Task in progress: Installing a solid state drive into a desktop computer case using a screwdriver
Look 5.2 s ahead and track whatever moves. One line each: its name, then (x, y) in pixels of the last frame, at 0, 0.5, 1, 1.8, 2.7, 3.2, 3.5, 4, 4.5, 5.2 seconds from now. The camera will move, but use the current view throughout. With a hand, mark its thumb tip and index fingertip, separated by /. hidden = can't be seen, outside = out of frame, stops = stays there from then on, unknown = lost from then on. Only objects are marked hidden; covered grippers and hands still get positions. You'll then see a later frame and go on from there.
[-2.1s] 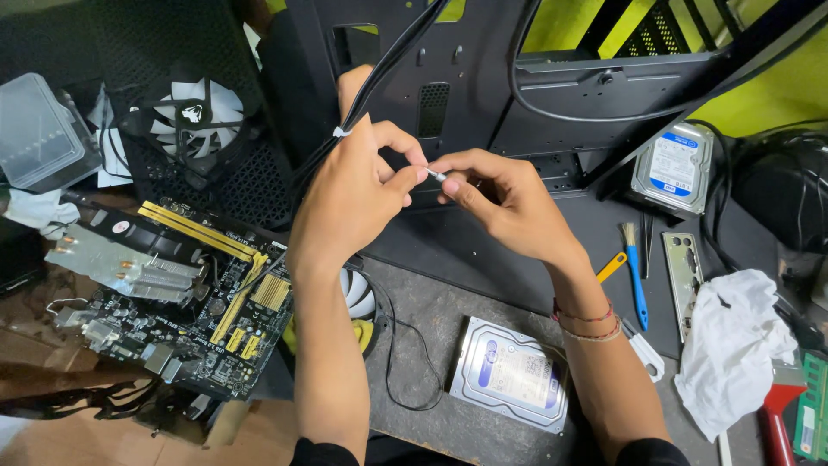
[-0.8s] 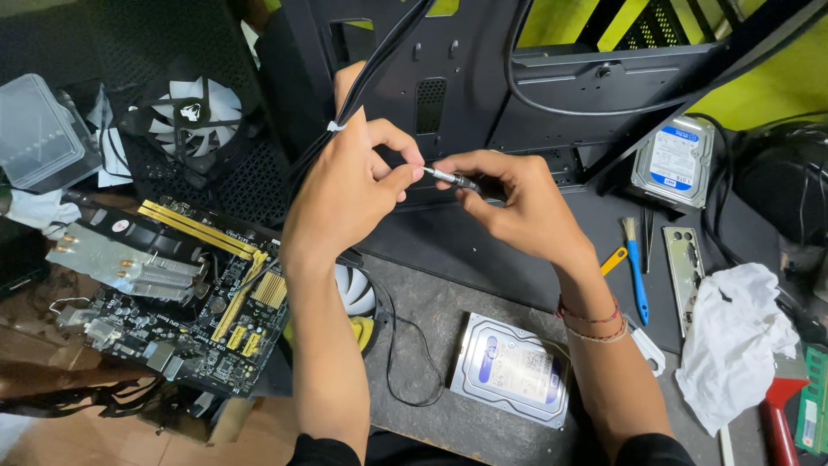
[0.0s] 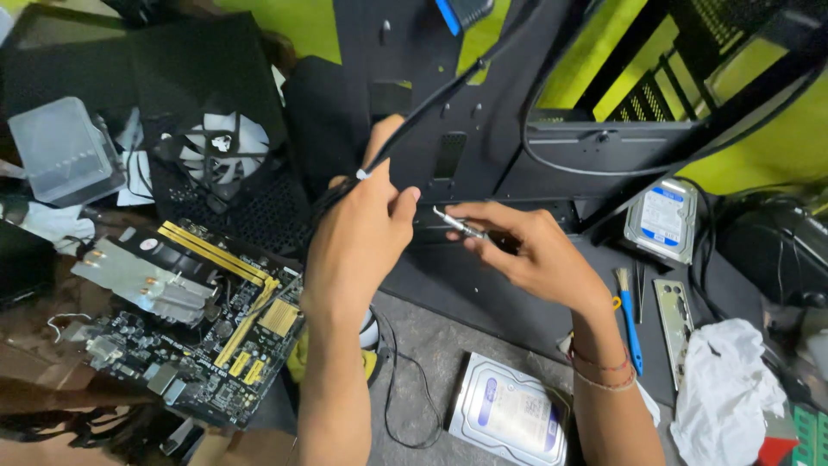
gray precision screwdriver: (481, 236) (466, 256) (464, 245) (460, 263) (464, 262) (467, 262) (467, 261) (468, 246) (457, 242) (450, 237)
small screw: (435, 210) (422, 211) (427, 202) (407, 234) (412, 235) (416, 237) (414, 232) (426, 206) (425, 199) (421, 192)
left hand: (410, 193)/(394, 206) (404, 204)/(386, 130) (387, 223)/(386, 127) (401, 221)/(388, 126) (407, 229)/(390, 128) (408, 232)/(388, 128) (408, 222)/(390, 127) (409, 215)/(384, 127) (405, 220)/(381, 123) (409, 226)/(390, 127)
right hand: (469, 243)/(446, 212) (459, 271)/(443, 230) (463, 257)/(450, 222) (467, 276)/(438, 251) (474, 277)/(444, 251) (473, 275)/(445, 252) (478, 275)/(447, 250) (463, 263)/(464, 231) (458, 249)/(454, 242) (449, 248)/(446, 239)

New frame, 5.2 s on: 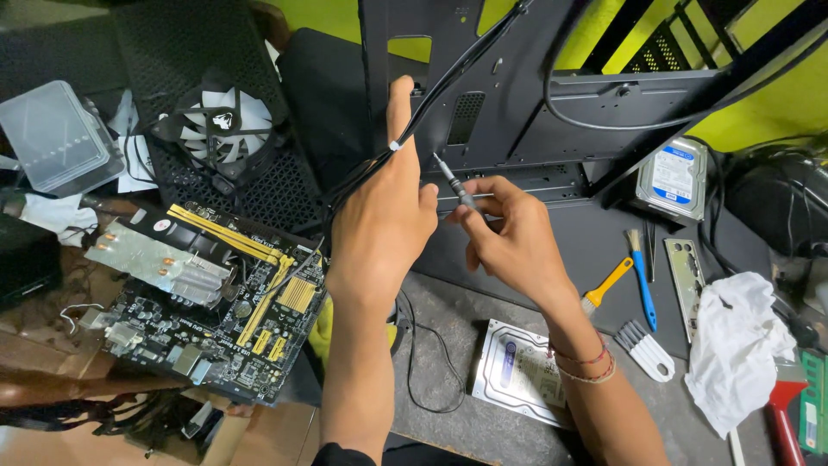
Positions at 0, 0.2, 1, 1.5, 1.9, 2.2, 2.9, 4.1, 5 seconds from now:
gray precision screwdriver: (466, 199) (465, 198) (440, 201) (443, 218) stops
left hand: (426, 188)/(403, 83) (425, 189)/(407, 83) (425, 196)/(392, 83) (425, 195)/(386, 83) (420, 198)/(388, 86) (419, 197)/(390, 84) (421, 198)/(396, 85) (412, 199)/(394, 85) (411, 198)/(399, 85)
right hand: (466, 211)/(462, 202) (463, 206)/(461, 200) (431, 206)/(427, 232) (445, 199)/(441, 234) (428, 213)/(441, 234) (455, 200)/(443, 230) (443, 196)/(432, 221) stops

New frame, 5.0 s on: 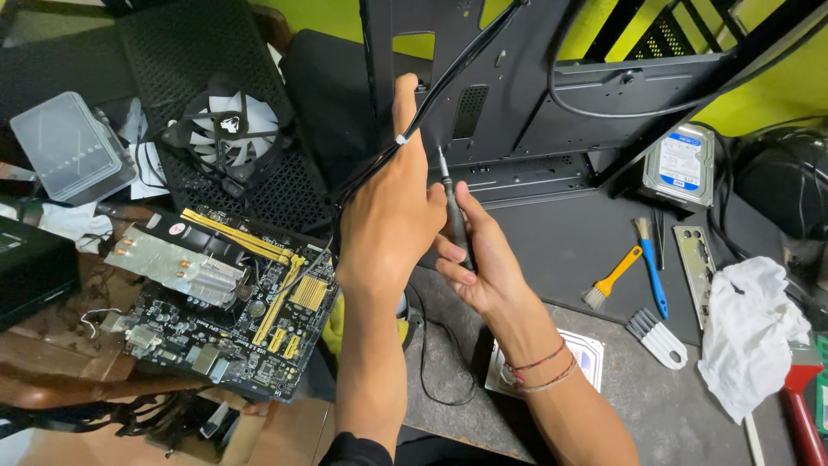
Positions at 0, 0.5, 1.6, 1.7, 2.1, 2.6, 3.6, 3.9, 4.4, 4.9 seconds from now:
gray precision screwdriver: (454, 211) (455, 210) (461, 204) (460, 203) (467, 219) (583, 233) (636, 244) (652, 262) (646, 270) (643, 265)
small screw: hidden hidden hidden hidden hidden hidden (564, 231) (578, 248) (570, 251) (570, 244)
left hand: (422, 188)/(407, 76) (428, 187)/(410, 75) (437, 185)/(422, 72) (438, 186)/(423, 74) (458, 190)/(418, 60) (496, 236)/(488, 240) (566, 216)/(559, 227) (561, 244)/(562, 250) (565, 254)/(566, 254) (563, 248)/(563, 249)
right hand: (458, 183)/(442, 208) (462, 183)/(444, 210) (466, 172)/(446, 204) (464, 173)/(444, 202) (462, 191)/(453, 213) (584, 242)/(590, 242) (644, 258)/(647, 251) (661, 279)/(670, 271) (647, 294)/(659, 279) (637, 290)/(657, 272)

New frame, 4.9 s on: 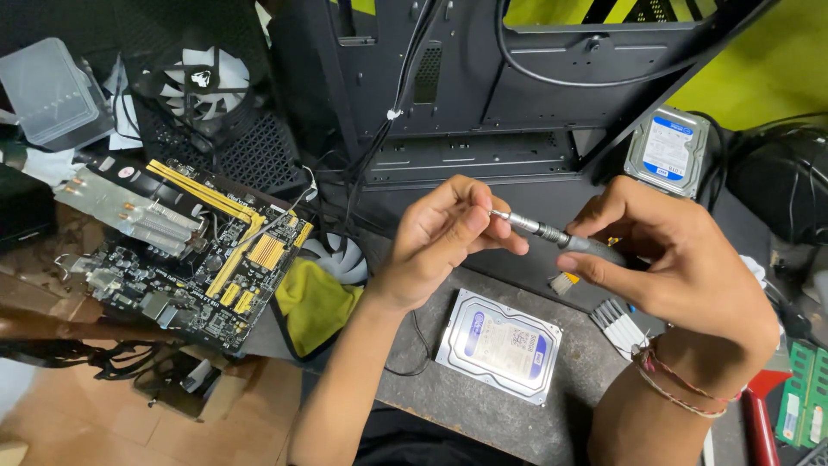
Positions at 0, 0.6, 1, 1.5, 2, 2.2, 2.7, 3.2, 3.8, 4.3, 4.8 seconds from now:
gray precision screwdriver: (572, 242) (574, 235) (569, 227) (513, 176) (448, 124) (435, 118) (422, 115) (418, 114) (408, 112) (410, 101) (417, 105)
small screw: (492, 212) (491, 211) (483, 207) (437, 134) (395, 58) (387, 52) (379, 49) (377, 47) (378, 46) (379, 36) (381, 40)
left hand: (483, 215)/(487, 217) (486, 215)/(489, 210) (508, 253)/(476, 196) (350, 57)/(343, 62) (371, 75)/(367, 28) (361, 81)/(360, 28) (355, 83)/(360, 27) (354, 82)/(360, 29) (357, 86)/(360, 24) (355, 86)/(363, 26) (376, 133)/(381, 114)
right hand: (564, 268)/(584, 250) (564, 257)/(578, 238) (561, 252)/(580, 229) (509, 194)/(516, 165) (446, 148)/(455, 122) (433, 143)/(442, 124) (420, 139)/(428, 121) (413, 136)/(424, 116) (401, 121)/(422, 135) (409, 116)/(428, 111) (409, 122)/(442, 103)

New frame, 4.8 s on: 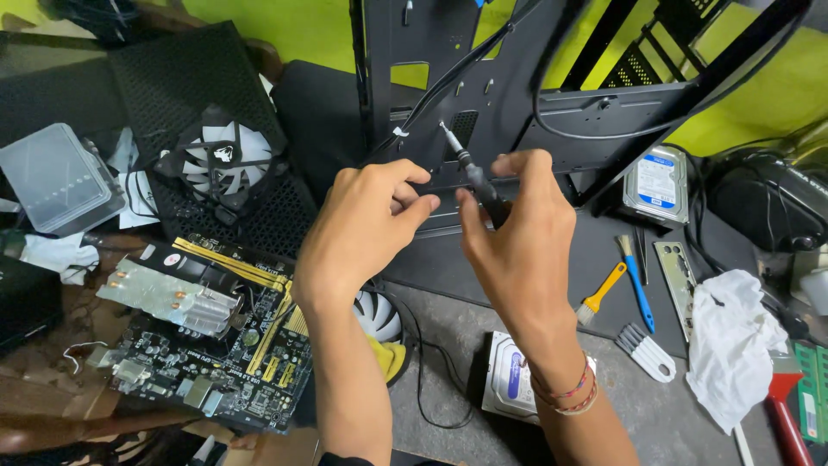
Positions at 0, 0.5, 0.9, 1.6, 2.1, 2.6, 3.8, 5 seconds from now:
gray precision screwdriver: (476, 176) (472, 173) (470, 174) (467, 171) (464, 172) (471, 173) (606, 274) (648, 251)
left hand: (435, 202)/(432, 182) (427, 230)/(446, 229) (419, 235)/(428, 215) (409, 238)/(430, 219) (410, 242)/(429, 222) (423, 240)/(435, 227) (608, 300)/(579, 228) (717, 353)/(710, 323)
right hand: (467, 191)/(502, 174) (466, 173)/(483, 188) (473, 174)/(486, 224) (465, 171)/(486, 217) (460, 176)/(475, 210) (458, 176)/(478, 203) (626, 262)/(631, 245) outside

